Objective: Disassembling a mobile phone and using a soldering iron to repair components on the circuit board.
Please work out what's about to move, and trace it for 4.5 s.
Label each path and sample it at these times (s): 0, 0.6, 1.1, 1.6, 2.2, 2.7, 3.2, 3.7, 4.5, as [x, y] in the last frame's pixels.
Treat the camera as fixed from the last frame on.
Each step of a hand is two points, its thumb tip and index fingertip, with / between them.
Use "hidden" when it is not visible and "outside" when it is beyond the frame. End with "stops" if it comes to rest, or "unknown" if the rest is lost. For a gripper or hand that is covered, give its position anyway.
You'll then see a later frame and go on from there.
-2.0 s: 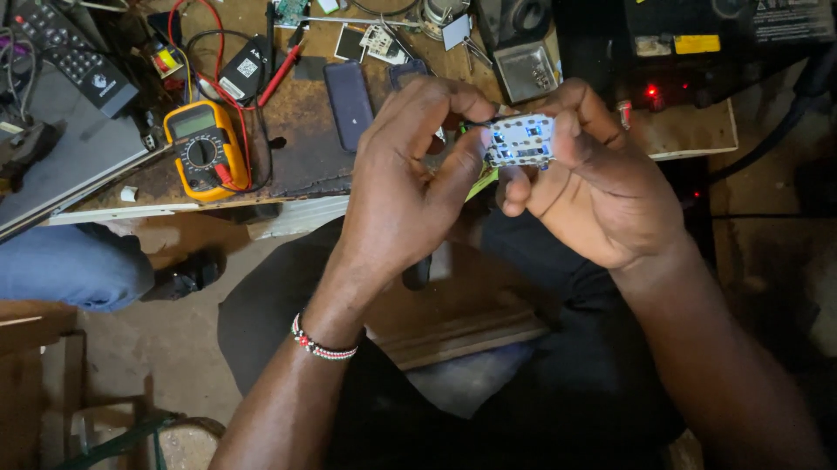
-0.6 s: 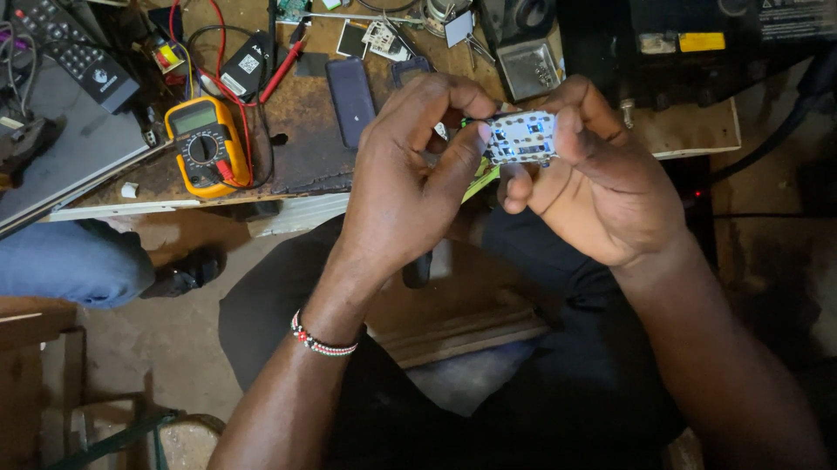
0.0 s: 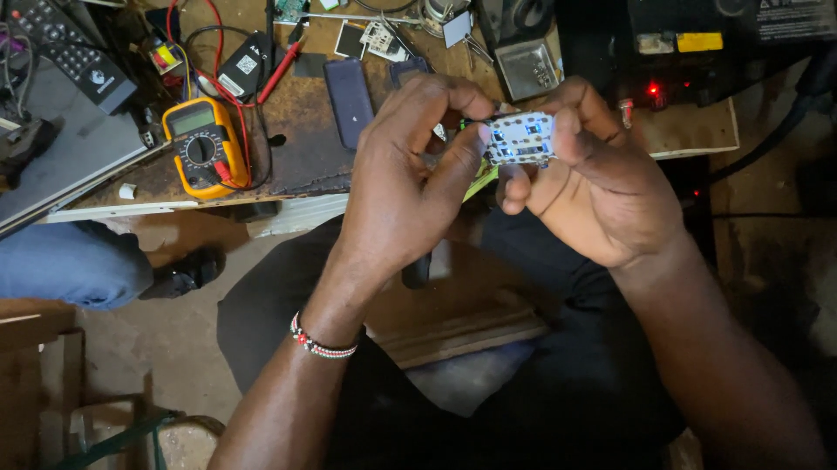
white phone circuit board: [519, 138] [518, 138] [520, 138] [519, 139] [541, 147] [542, 150] [518, 157] [514, 156] [518, 149]
lime green phone frame: [481, 180] [480, 179] [480, 180] [478, 181] [476, 212] [476, 217] [453, 185] [465, 205] [460, 206]
left hand: [481, 127]/[488, 110] [479, 126]/[486, 109] [479, 125]/[485, 109] [478, 130]/[487, 111] [494, 138]/[499, 120] [494, 140]/[500, 129] [512, 146]/[509, 136] [463, 118]/[474, 116] [460, 112]/[473, 122]
right hand: [564, 128]/[548, 126] [561, 128]/[551, 125] [563, 126]/[549, 127] [564, 125]/[550, 127] [589, 152]/[560, 128] [595, 141]/[560, 128] [556, 153]/[533, 144] [559, 155]/[529, 139] [570, 140]/[536, 129]

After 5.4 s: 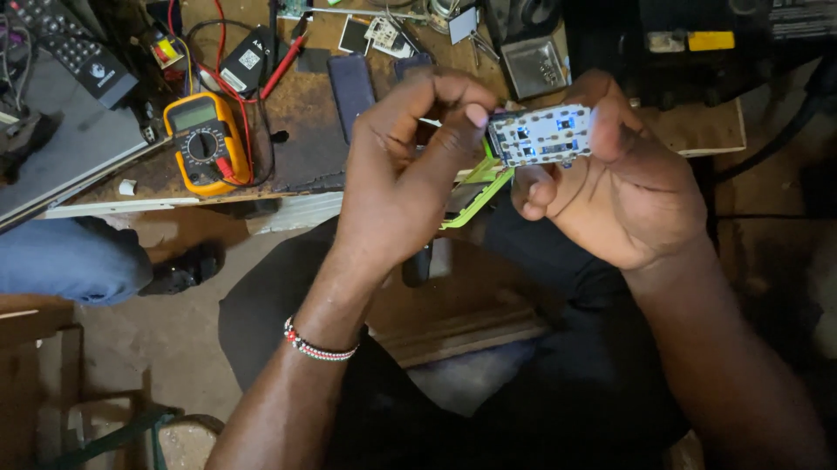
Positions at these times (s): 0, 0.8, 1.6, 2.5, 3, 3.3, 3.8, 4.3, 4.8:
white phone circuit board: [541, 136] [565, 125] [589, 100] [633, 79] [658, 87] [656, 80] [643, 88] stops
lime green phone frame: [477, 193] [501, 183] [515, 160] [548, 127] [560, 149] [558, 135] [552, 146] [549, 150] [548, 142]
black phone battery with green edge: [490, 142] [508, 131] [535, 100] [573, 74] [597, 78] [594, 69] [581, 78] stops
phone front cover with white keypad: [415, 67] [415, 67] [415, 67] [415, 67] [415, 67] [429, 74] [420, 97] [428, 94] [349, 88]
left hand: [477, 109]/[492, 112] [490, 93]/[501, 98] [448, 29]/[460, 44] [541, 28]/[541, 54] [496, 113]/[503, 112] [463, 127]/[459, 104] [438, 124]/[427, 114] [436, 119]/[423, 96] [368, 107]/[348, 82]
right hand: [600, 127]/[567, 120] [636, 111]/[597, 124] [652, 91]/[624, 112] [705, 71]/[666, 65] [731, 83]/[693, 53] [724, 83]/[690, 46] [714, 81]/[666, 47] [705, 83]/[637, 55] [694, 88]/[674, 85]

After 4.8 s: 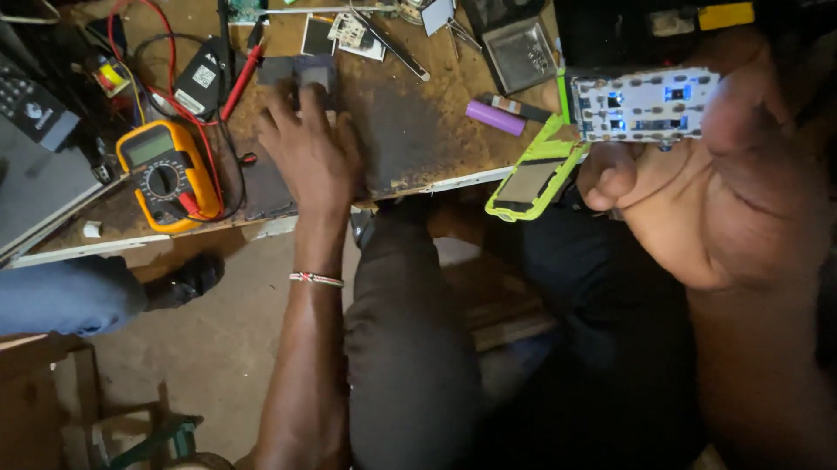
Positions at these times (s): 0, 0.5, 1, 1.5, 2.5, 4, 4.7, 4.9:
white phone circuit board: [642, 106] [643, 57] outside outside [398, 81] [430, 66] [400, 97] [398, 103]
lime green phone frame: [535, 175] [529, 138] [418, 59] [377, 48] [386, 25] [389, 53] [366, 86] [362, 91]
black phone battery with green edge: [566, 99] [566, 56] outside [386, 3] [385, 94] [328, 74] stops
phone front cover with white keypad: [315, 99] [284, 86] stops
left hand: [340, 117]/[314, 92] [393, 147]/[385, 146] [348, 133]/[362, 149] [333, 109]/[339, 93] [375, 95]/[385, 93] [392, 105]/[375, 96] [369, 125]/[340, 98] [373, 132]/[340, 103]
right hand: [716, 108]/[689, 104] [711, 42]/[617, 36] outside outside [397, 133]/[384, 74] [436, 79]/[421, 56] [411, 104]/[395, 80] [409, 111]/[393, 88]

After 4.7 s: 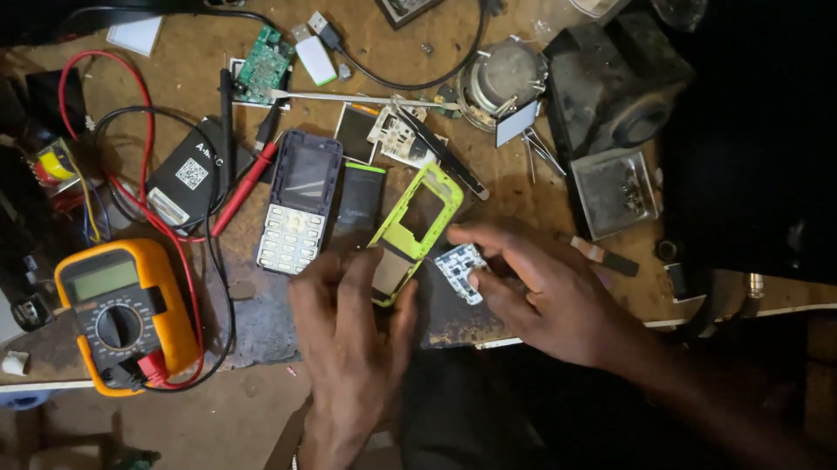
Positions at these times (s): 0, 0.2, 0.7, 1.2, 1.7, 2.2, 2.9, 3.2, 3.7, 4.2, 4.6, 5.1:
white phone circuit board: [463, 272] [458, 276] [454, 272] [456, 272] [456, 269] [470, 275] [469, 261] [477, 258] [467, 258] [448, 240] [446, 234] [419, 238]
lime green phone frame: [412, 232] [405, 233] [411, 221] [413, 222] [410, 223] [406, 259] [416, 283] [417, 285] [447, 333] [464, 308] [475, 302] [478, 275]
left hand: [410, 283]/[376, 250] [413, 285]/[375, 251] [396, 270]/[365, 235] [400, 268]/[370, 238] [404, 272]/[371, 242] [399, 288]/[383, 262] [402, 315]/[410, 281] [410, 289]/[425, 258] [459, 276]/[441, 234] [419, 271]/[442, 232] [429, 287]/[452, 249] [414, 288]/[418, 253]
right hand: [476, 278]/[454, 233] [470, 282]/[450, 243] [456, 296]/[447, 250] [459, 291]/[458, 242] [449, 303]/[464, 233] [447, 300]/[467, 234] [465, 284]/[452, 244] [425, 378]/[436, 346] [461, 366]/[460, 346] [517, 308]/[505, 290] [460, 399]/[472, 350] [475, 350]/[495, 315]

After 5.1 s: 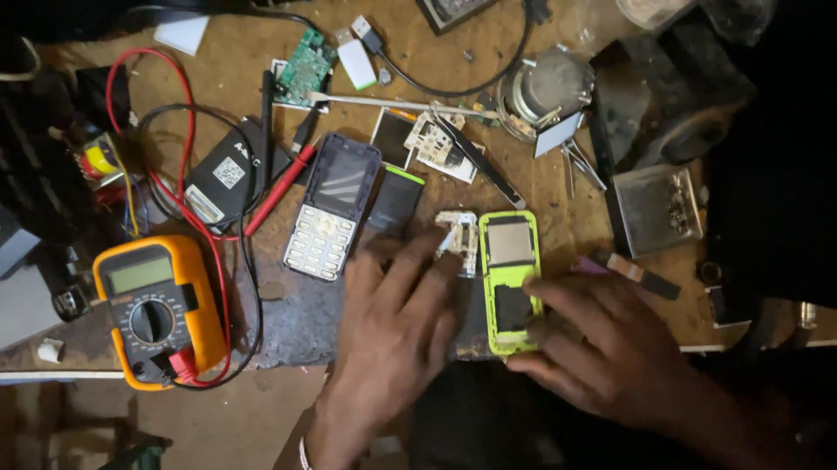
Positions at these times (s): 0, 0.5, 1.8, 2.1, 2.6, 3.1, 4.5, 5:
lime green phone frame: [511, 282] [526, 258] [529, 254] [531, 260] [532, 280] stops
left hand: [449, 293]/[456, 257] [425, 291]/[441, 266] [437, 273]/[441, 251] [425, 279]/[432, 267] [455, 294]/[454, 261] [483, 280]/[479, 231] [494, 289]/[481, 236] [496, 286]/[477, 214]
right hand: [507, 360]/[529, 325] [517, 348]/[540, 317] [530, 335]/[552, 315] [571, 341]/[552, 322] outside/[805, 460] outside unknown

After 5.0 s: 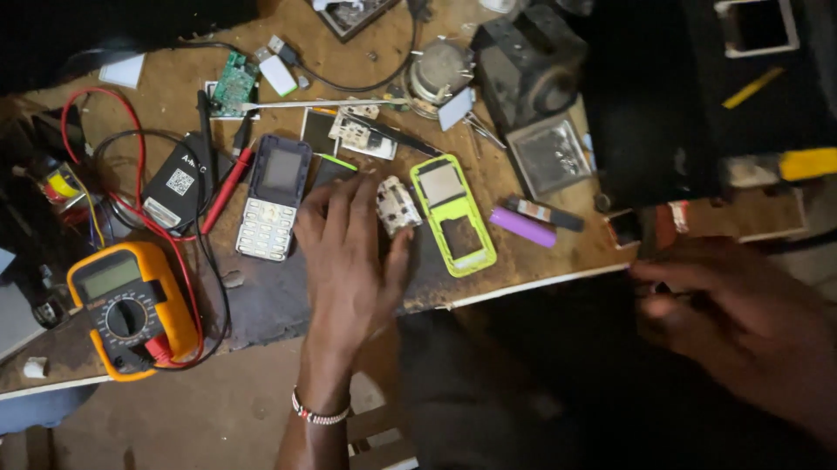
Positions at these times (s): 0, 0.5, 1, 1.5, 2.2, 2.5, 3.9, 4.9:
left hand: [407, 226]/[386, 173] [396, 216]/[370, 167] [389, 219]/[369, 180] [398, 219]/[376, 185] [395, 218]/[377, 190] [396, 218]/[378, 192] [393, 217]/[377, 196] [390, 216]/[379, 202]
right hand: [661, 308]/[645, 266] [420, 191]/[406, 170] [397, 177]/[398, 176] [417, 173]/[405, 175] [413, 192]/[407, 177] [412, 189]/[400, 181] [417, 190]/[406, 163] [419, 186]/[407, 169]

